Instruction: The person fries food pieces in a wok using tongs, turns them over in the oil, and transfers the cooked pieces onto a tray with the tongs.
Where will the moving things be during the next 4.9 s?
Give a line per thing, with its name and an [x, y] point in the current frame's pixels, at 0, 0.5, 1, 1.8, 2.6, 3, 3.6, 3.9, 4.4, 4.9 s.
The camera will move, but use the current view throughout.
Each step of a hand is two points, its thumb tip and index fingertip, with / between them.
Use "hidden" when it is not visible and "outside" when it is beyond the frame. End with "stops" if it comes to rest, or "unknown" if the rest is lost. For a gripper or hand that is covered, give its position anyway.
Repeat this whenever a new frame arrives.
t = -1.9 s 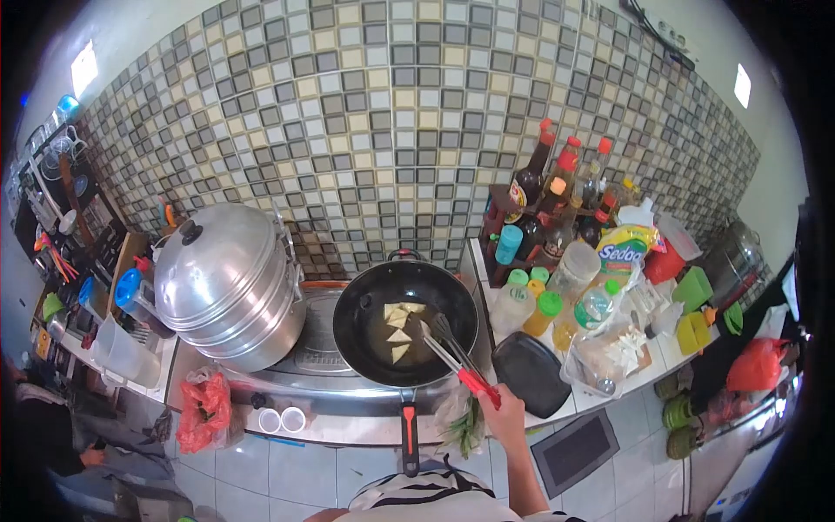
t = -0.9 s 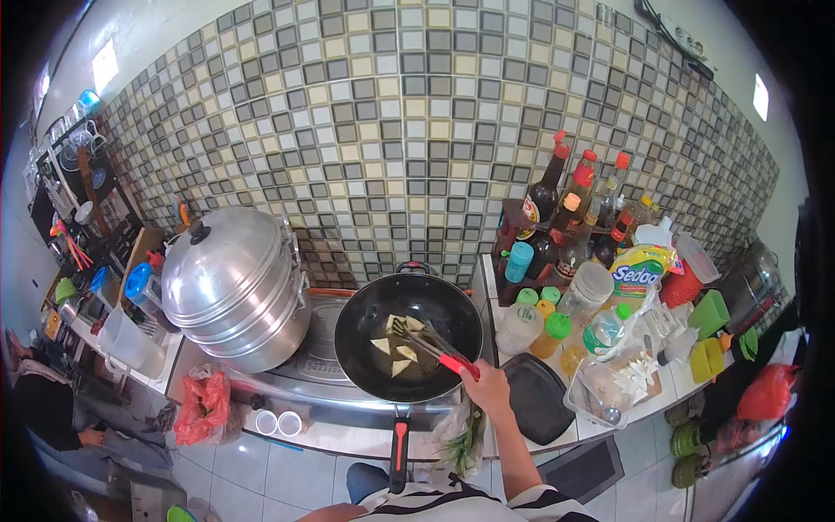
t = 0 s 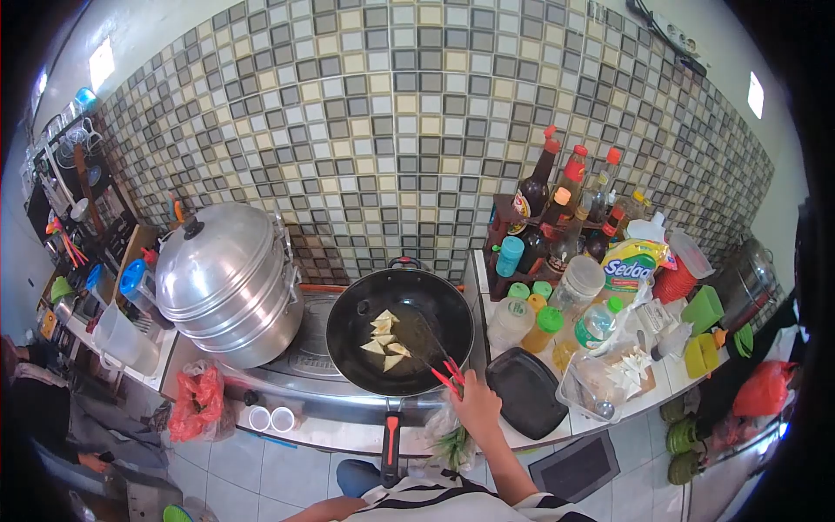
metal tongs with red handles: [442, 367] [451, 375] [423, 361] [412, 346] [428, 372] [418, 381] [404, 383] [402, 387] [421, 370] [432, 335]
left hand: [357, 511]/[367, 505] [365, 519]/[373, 512] outside/[372, 517] outside/[367, 521] [355, 517]/[367, 512] [356, 519]/[367, 513] stops
right hand: [453, 390]/[469, 382] [468, 401]/[479, 388] [457, 390]/[452, 373] [441, 380]/[442, 359] [451, 395]/[462, 383] [437, 400]/[449, 395] [430, 405]/[443, 406] [433, 409]/[447, 411] [446, 394]/[459, 396] [453, 356]/[467, 361]

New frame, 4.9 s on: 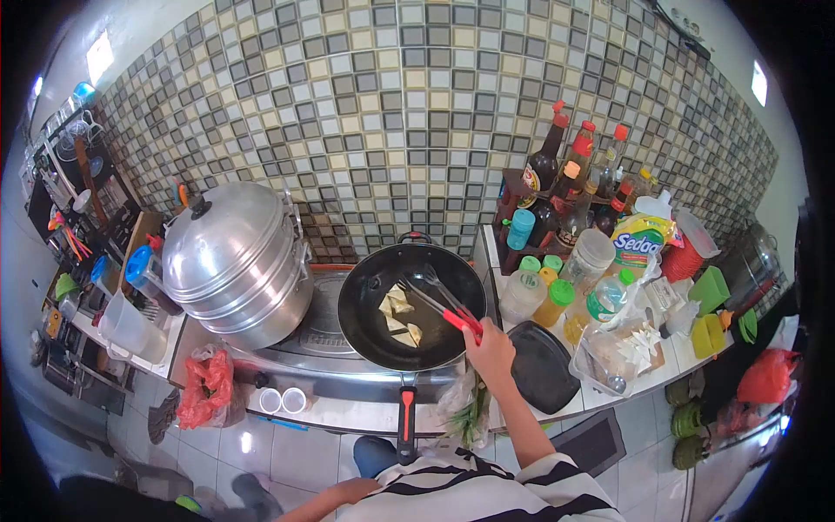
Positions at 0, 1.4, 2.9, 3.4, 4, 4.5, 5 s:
metal tongs with red handles: [446, 307] [449, 346] [455, 304] [440, 292] [447, 291] [447, 301] [457, 333]
right hand: [468, 328]/[482, 333] [474, 360]/[490, 357] [486, 341]/[491, 321] [469, 324]/[473, 302] [468, 321]/[473, 302] [469, 326]/[471, 307] [480, 363]/[488, 341]

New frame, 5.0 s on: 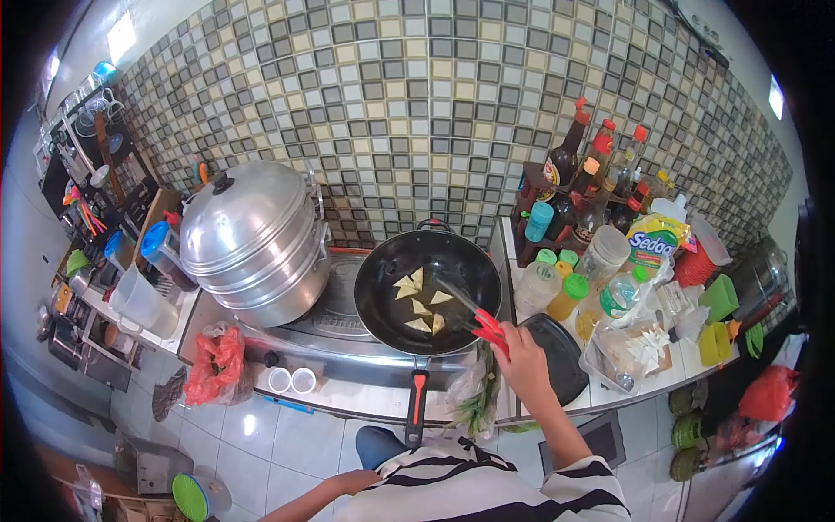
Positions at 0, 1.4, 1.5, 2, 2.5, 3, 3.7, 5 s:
metal tongs with red handles: [474, 317] [476, 305] [482, 300] [488, 307] [468, 320] [464, 319] [465, 320] [455, 305]
right hand: [495, 348]/[504, 326] [489, 326]/[507, 323] [491, 322]/[509, 321] [501, 328]/[520, 329] [495, 336]/[508, 342] [489, 333]/[502, 338] [493, 335]/[505, 343] [488, 317]/[497, 330]

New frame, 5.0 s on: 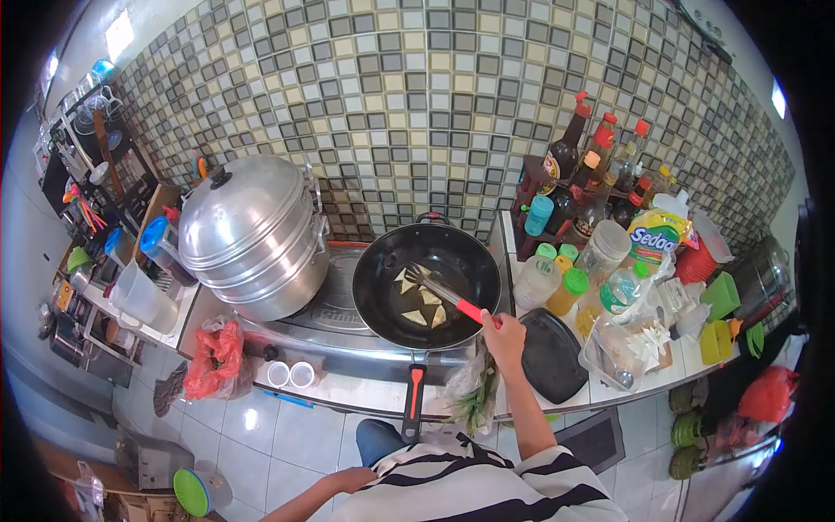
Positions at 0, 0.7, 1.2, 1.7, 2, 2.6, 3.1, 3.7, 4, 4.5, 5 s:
metal tongs with red handles: [453, 299] [454, 286] [457, 295] [449, 285] [449, 286] [459, 304] [453, 307] [460, 294] [451, 277] [468, 312] [460, 309]
left hand: [370, 492]/[375, 484] [371, 494]/[373, 485] [370, 493]/[372, 486] [368, 492]/[371, 483] [369, 491]/[371, 483] [366, 493]/[369, 486] [364, 494]/[366, 487] [337, 503]/[336, 498] [347, 497]/[343, 492] [348, 495]/[346, 486] [349, 493]/[350, 484]
right hand: [487, 312]/[495, 325] [479, 299]/[491, 311] [474, 310]/[490, 313] [465, 309]/[474, 294] [471, 312]/[474, 291] [492, 333]/[493, 313] [484, 337]/[484, 316] [495, 321]/[492, 300] [483, 310]/[486, 289] [489, 339]/[498, 320] [476, 335]/[487, 318]

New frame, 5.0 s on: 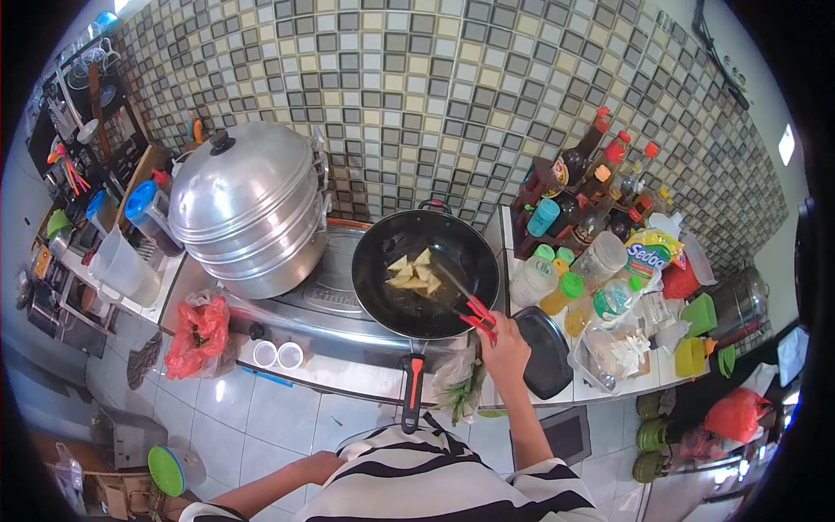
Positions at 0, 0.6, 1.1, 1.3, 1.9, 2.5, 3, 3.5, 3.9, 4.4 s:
metal tongs with red handles: [468, 304] [466, 300] [455, 299] [474, 277] [446, 293] [468, 284] [468, 292] [470, 261] [484, 281] [463, 273]
right hand: [482, 331]/[494, 315] [478, 328]/[491, 313] [467, 325]/[479, 311] [483, 301]/[497, 290] [467, 321]/[477, 302] [491, 317]/[497, 298] [491, 323]/[498, 301] [490, 297]/[500, 281] [502, 309]/[512, 291] [487, 305]/[496, 297]

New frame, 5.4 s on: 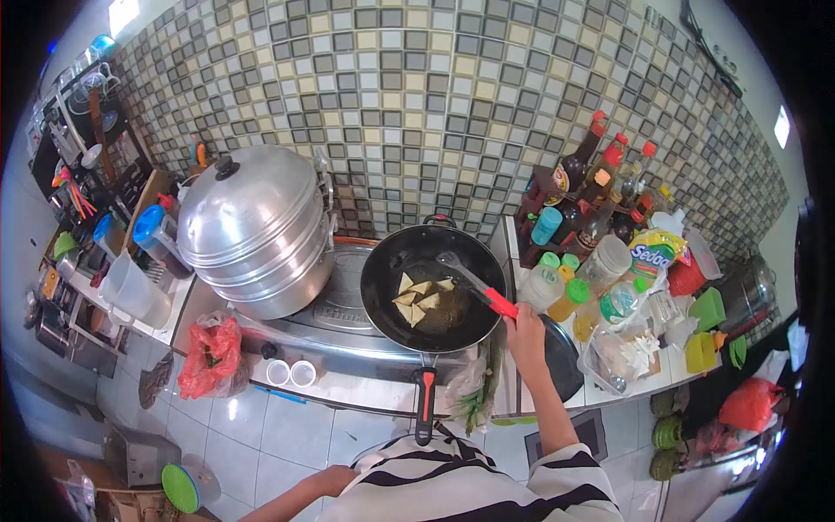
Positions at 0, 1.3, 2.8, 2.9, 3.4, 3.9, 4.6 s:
metal tongs with red handles: [481, 288] [470, 322] [460, 298] [466, 294] [461, 300] [467, 293] [457, 289]
left hand: [356, 494]/[355, 486] [414, 460]/[413, 447] [398, 446]/[399, 434] [397, 446]/[397, 436] [399, 452]/[400, 440] [403, 456]/[403, 445] [401, 450]/[403, 438]
right hand: [506, 319]/[517, 310] [490, 343]/[481, 342] [485, 310]/[473, 313] [491, 305]/[480, 308] [491, 308]/[478, 314] [486, 311]/[480, 310] [486, 313]/[488, 309]

